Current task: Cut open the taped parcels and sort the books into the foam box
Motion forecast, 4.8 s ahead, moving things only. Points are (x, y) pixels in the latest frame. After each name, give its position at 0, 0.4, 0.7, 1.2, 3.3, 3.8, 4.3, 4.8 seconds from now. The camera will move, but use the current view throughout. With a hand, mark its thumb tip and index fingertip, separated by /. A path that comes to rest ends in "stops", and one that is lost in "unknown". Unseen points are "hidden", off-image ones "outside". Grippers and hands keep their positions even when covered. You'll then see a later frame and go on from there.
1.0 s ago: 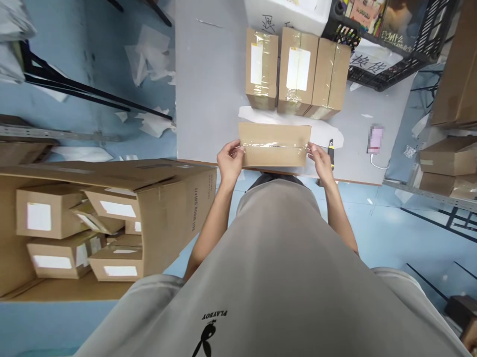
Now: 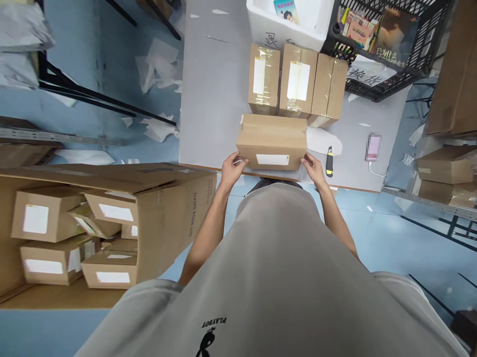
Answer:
taped cardboard parcel with white label: (272, 143) (269, 151) (269, 151) (288, 153) (275, 153) (276, 154) (280, 157) (280, 157)
left hand: (246, 161)/(245, 154) (240, 157)/(240, 152) (240, 156)/(241, 156) (261, 148)/(262, 153) unknown
right hand: (299, 159)/(297, 150) (293, 160)/(294, 152) (296, 162)/(294, 158) (312, 159)/(311, 156) (298, 159)/(299, 157) (302, 161)/(300, 162) (310, 165)/(310, 158) (305, 168)/(305, 161)

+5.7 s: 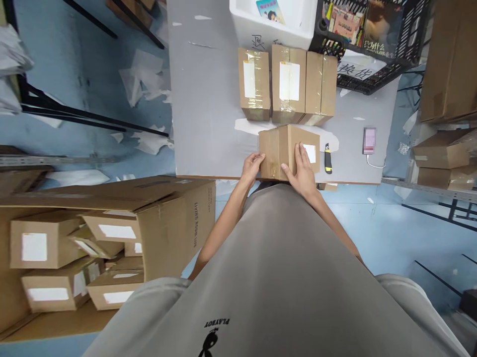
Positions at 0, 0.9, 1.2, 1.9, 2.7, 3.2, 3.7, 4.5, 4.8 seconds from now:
taped cardboard parcel with white label: (288, 153) (270, 159) (268, 154) (287, 144) (286, 159) (286, 159) (286, 159) (288, 158) (284, 154)
narrow taped parcel with white label: (254, 82) (254, 82) (254, 82) (254, 82) (254, 82) (252, 83) (224, 76) stops
wide taped parcel with white label: (288, 82) (288, 82) (288, 82) (288, 82) (288, 82) (287, 84) (260, 78) (258, 74) (258, 74)
plain taped cardboard parcel: (320, 87) (320, 87) (320, 87) (320, 87) (320, 87) (319, 89) (293, 86) (293, 80) (293, 80)
left hand: (266, 152)/(264, 156) (244, 132)/(256, 142) unknown
right hand: (286, 164)/(296, 143) (288, 162)/(284, 148) (287, 168)/(284, 152) (315, 154)/(312, 145) (324, 134)/(330, 131) (318, 113)/(320, 107) (295, 113)/(300, 106) (311, 150)/(309, 149) (305, 148)/(302, 146)

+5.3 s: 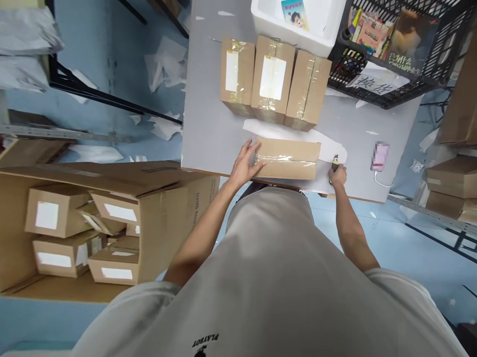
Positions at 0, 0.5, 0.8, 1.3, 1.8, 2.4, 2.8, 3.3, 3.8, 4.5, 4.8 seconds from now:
black and yellow utility knife: (335, 167) (332, 154) (276, 162) (275, 162) (271, 161) (286, 158) (324, 160) (298, 159) (291, 158) (313, 159) (317, 161)
left hand: (267, 164)/(259, 143) (267, 166)/(266, 149) (268, 168)/(268, 149) (270, 168)/(270, 150) (272, 168)/(271, 149) (269, 167)/(267, 148) (266, 166)/(264, 147) (267, 166)/(262, 145) (268, 162)/(262, 145) (271, 151)/(264, 148) (271, 151)/(264, 149)
right hand: (330, 170)/(335, 166) (324, 144)/(325, 148) (265, 163)/(276, 166) (267, 163)/(275, 161) (265, 162)/(274, 159) (273, 160)/(276, 157) (309, 158)/(309, 159) (292, 160)/(292, 157) (288, 160)/(286, 159) (308, 161)/(308, 162) (319, 164)/(316, 166)

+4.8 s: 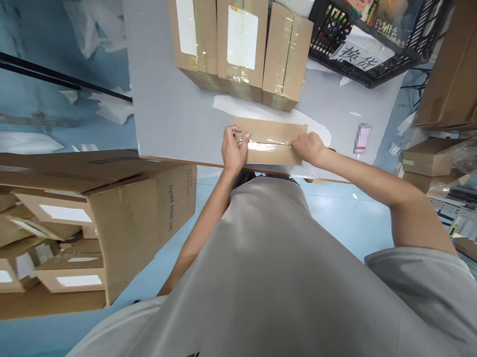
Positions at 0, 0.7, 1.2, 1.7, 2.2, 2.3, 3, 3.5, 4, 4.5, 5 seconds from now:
taped cardboard parcel with white label: (269, 142) (268, 142) (263, 142) (243, 136) (279, 140) (277, 142) (277, 144) (277, 142) (275, 142) stops
black and yellow utility knife: (300, 145) (316, 149) (308, 147) (289, 154) (306, 153) (309, 154) (308, 157) (306, 156) (302, 156) (299, 157) (252, 145)
left hand: (248, 134)/(240, 132) (247, 134)/(239, 132) (242, 132)/(230, 132) (204, 127)/(195, 130) (249, 144)/(252, 140) (243, 142)/(248, 138) (248, 144)/(251, 146) (245, 141)/(249, 142) (251, 120)/(249, 113) (246, 125)/(246, 115) (245, 125)/(247, 114)
right hand: (301, 148)/(299, 150) (305, 150)/(304, 147) (304, 150)/(304, 152) (276, 141)/(280, 145) (297, 149)/(306, 142) (297, 150)/(307, 143) (298, 151)/(309, 145) (297, 152)/(307, 144) (295, 152)/(305, 143) (290, 156)/(295, 148) (251, 148)/(250, 145)

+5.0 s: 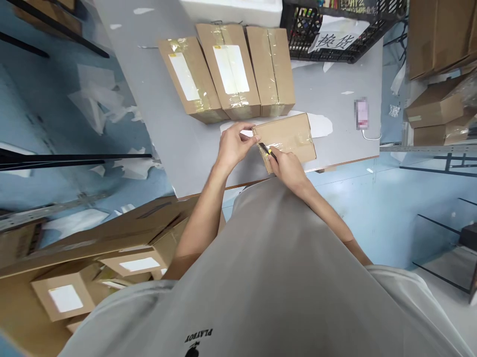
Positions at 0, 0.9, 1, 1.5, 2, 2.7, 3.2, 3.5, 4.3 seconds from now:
black and yellow utility knife: (271, 153) (264, 156) (266, 158) (274, 163) (276, 164) (266, 161) (267, 165) (267, 164) (325, 154)
left hand: (257, 138)/(255, 128) (260, 141)/(258, 133) (260, 140)/(258, 133) (261, 138)/(259, 130) (263, 141)/(260, 130) (261, 144)/(259, 134) (262, 145)/(263, 137) (262, 144)/(261, 137) (305, 148)/(306, 138)
right hand: (271, 156)/(268, 153) (270, 166)/(267, 162) unknown

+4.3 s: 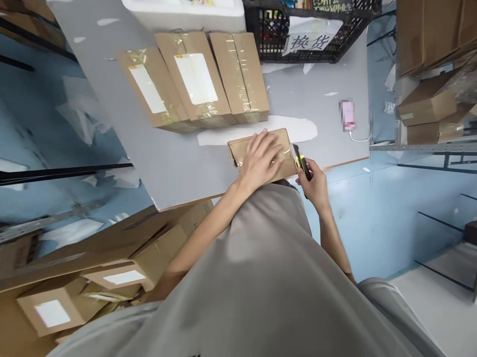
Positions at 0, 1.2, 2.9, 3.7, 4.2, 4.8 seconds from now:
taped cardboard parcel with white label: (262, 157) (262, 156) (245, 164) (244, 158) stops
black and yellow utility knife: (303, 164) (296, 164) (291, 153) (292, 138) (234, 161) (227, 161)
left hand: (279, 158)/(281, 147) (288, 160)/(289, 150) (216, 166)/(202, 153) unknown
right hand: (298, 168)/(297, 160) (299, 173)/(299, 163) (283, 147)/(286, 153) (279, 138)/(287, 146) (231, 165)/(238, 159) (230, 162)/(233, 160)

